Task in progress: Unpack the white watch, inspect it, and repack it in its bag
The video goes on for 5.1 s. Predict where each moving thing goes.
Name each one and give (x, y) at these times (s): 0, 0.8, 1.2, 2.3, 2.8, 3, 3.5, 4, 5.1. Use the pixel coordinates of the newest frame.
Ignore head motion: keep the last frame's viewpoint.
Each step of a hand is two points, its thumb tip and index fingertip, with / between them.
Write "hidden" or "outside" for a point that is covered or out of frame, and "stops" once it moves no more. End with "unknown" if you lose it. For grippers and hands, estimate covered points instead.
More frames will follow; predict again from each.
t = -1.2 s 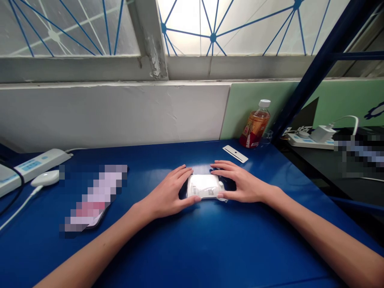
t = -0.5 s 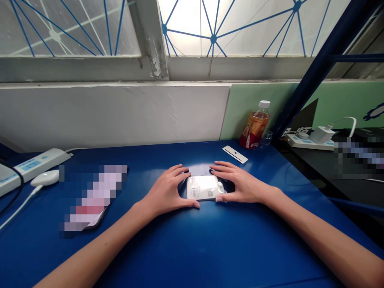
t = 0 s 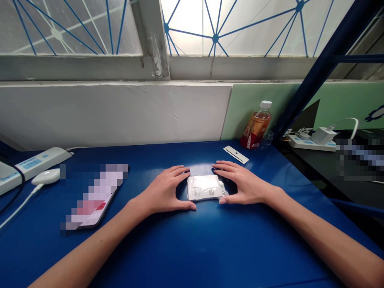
left hand: (196, 211)/(192, 174) (200, 198)/(205, 178) (200, 200)/(201, 179) (200, 201)/(199, 177) (202, 202)/(199, 179) (202, 202)/(199, 179) (197, 198)/(195, 175) (200, 196)/(198, 175) (199, 194)/(195, 175)
right hand: (221, 206)/(212, 172) (219, 205)/(210, 173) (217, 199)/(208, 179) (218, 191)/(210, 178) (219, 185)/(208, 173) (224, 183)/(208, 174) (220, 184)/(213, 180) (216, 190)/(210, 184) (226, 184)/(222, 176)

